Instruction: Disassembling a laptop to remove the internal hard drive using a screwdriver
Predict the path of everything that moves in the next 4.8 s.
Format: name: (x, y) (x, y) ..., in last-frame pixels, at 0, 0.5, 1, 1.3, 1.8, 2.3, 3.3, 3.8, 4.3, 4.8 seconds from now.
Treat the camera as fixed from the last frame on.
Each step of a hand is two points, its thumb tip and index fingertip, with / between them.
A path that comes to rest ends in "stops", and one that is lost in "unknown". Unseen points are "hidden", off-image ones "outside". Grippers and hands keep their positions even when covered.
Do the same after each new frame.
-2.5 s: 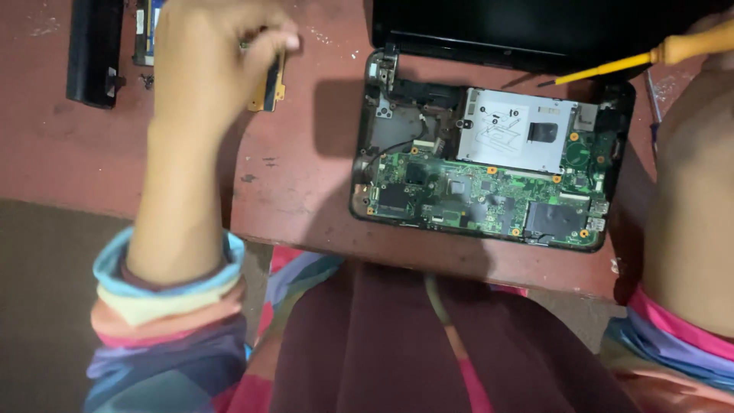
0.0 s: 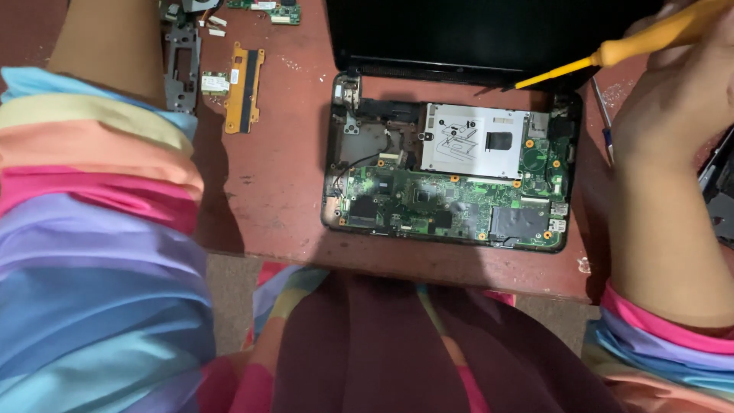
yellow screwdriver with red cap: (625, 48) (641, 91) (647, 134) (639, 139) (632, 144) (631, 147) (620, 147) (630, 156) (588, 152) (606, 151)
right hand: (733, 13)/(708, 1) outside/(707, 46) outside/(703, 111) (728, 119)/(691, 115) (722, 114)/(681, 127) (717, 117)/(682, 137) (675, 116)/(647, 123) (669, 145)/(657, 135) (632, 147)/(640, 170) (688, 120)/(649, 125)

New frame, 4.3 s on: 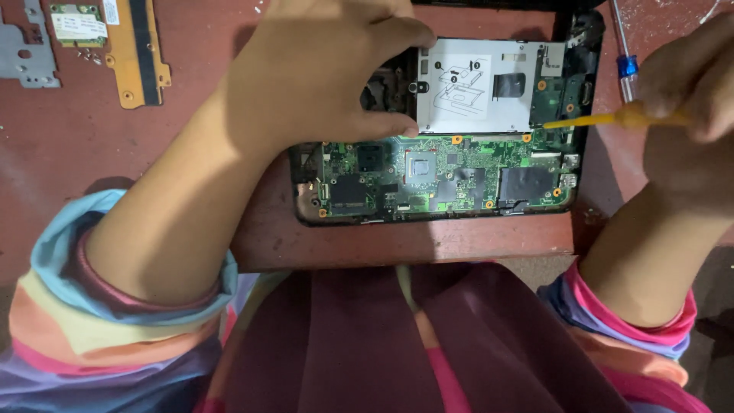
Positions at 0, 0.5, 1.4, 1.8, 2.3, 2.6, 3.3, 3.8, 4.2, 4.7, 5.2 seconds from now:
yellow screwdriver with red cap: (640, 116) (643, 106) (632, 106) (641, 97) (627, 103) (630, 100) (629, 98) (642, 94) (637, 95) (634, 101) (643, 92)
right hand: (710, 113)/(703, 136) outside/(697, 71) outside/(716, 115) outside/(708, 78) outside/(720, 102) outside/(708, 86) outside/(722, 91) outside/(703, 66) outside/(707, 86) outside/(715, 103) (704, 78)/(685, 87)

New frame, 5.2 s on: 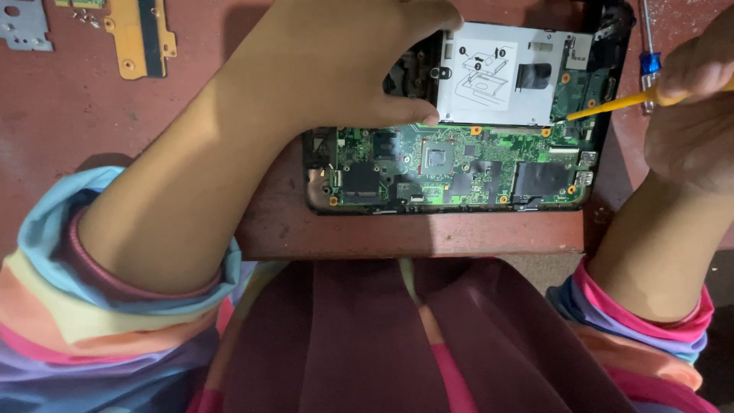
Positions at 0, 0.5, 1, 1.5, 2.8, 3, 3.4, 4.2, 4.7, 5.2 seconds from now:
yellow screwdriver with red cap: (659, 93) (655, 100) (655, 92) (655, 98) (665, 91) (663, 90) (660, 96) (659, 97) (677, 84) (671, 89)
left hand: (429, 116)/(442, 25) (429, 114)/(443, 21) (428, 115)/(447, 20) (428, 117)/(445, 24) (428, 115)/(447, 22) (427, 115)/(448, 21) (430, 115)/(450, 21) stops
right hand: (724, 81)/(702, 90) outside/(730, 105) outside/(720, 78) outside/(727, 99) outside/(703, 78) outside/(729, 96) outside/(723, 110) outside/(710, 112) outside/(714, 69) outside/(720, 105)

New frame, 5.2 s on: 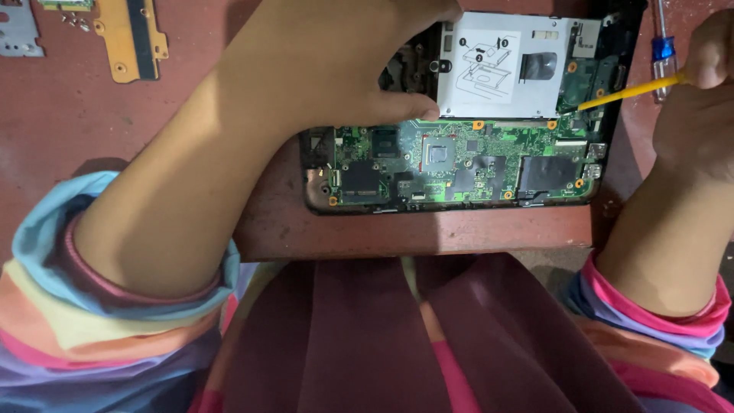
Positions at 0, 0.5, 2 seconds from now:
right hand: outside/(731, 93) outside/(711, 76) outside/(705, 93)

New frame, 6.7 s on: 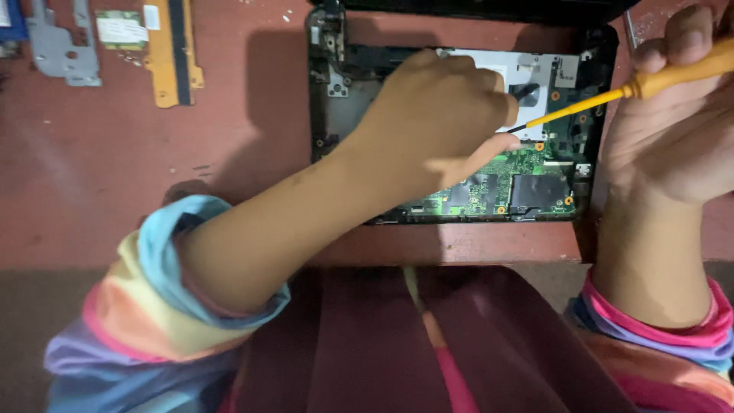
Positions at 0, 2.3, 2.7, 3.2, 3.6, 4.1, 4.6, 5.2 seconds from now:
yellow screwdriver with red cap: (649, 84) outside (552, 10) (543, 9) (547, 14) (535, 32) (508, 31) (540, 3)
left hand: (513, 143)/(486, 127) outside/(366, 6) (398, 152)/(412, 64) (396, 146)/(399, 61) (393, 146)/(399, 57) (395, 144)/(401, 61) (390, 145)/(401, 63) (389, 142)/(398, 59)
right hand: outside outside (581, 2)/outside outside outside (534, 32)/outside (543, 22)/outside outside

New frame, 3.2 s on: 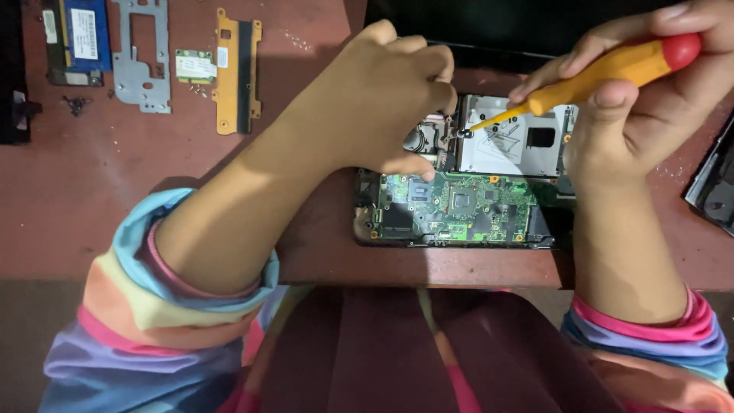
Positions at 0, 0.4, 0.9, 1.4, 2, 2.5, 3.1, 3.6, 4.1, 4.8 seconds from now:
yellow screwdriver with red cap: (585, 84) (581, 83) (572, 97) (556, 98) (567, 68) (560, 121) (575, 92) (574, 108) (567, 90) (569, 108)
right hand: (618, 80)/(662, 33) (636, 76)/(656, 11) (574, 98)/(610, 59) (587, 94)/(619, 67) (662, 50)/(618, 14) (669, 123)/(612, 120) (680, 84)/(626, 48) (663, 106)/(627, 69) (661, 89)/(610, 59) (658, 107)/(622, 65)

